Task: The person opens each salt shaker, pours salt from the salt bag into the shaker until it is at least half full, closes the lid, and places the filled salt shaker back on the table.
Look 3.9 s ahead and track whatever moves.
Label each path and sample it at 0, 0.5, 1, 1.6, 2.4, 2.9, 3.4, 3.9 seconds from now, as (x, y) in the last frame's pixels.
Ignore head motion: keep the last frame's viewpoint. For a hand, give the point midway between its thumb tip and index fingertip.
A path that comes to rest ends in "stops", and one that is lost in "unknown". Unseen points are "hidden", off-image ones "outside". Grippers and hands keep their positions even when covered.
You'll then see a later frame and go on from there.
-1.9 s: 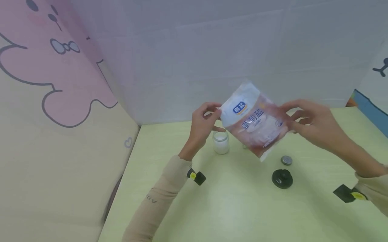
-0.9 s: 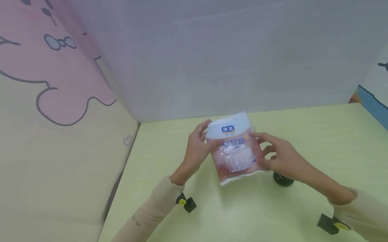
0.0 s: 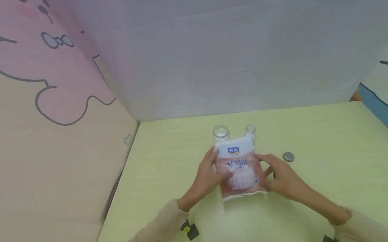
pink and white salt bag: (239, 168) (239, 175) (239, 179) stops
left hand: (224, 160) (223, 168) (223, 170) (221, 167) (216, 150) (216, 142) (219, 137) (220, 137)
right hand: (259, 169) (260, 178) (257, 182) (255, 183) (270, 167) (277, 173) (278, 177) (275, 171)

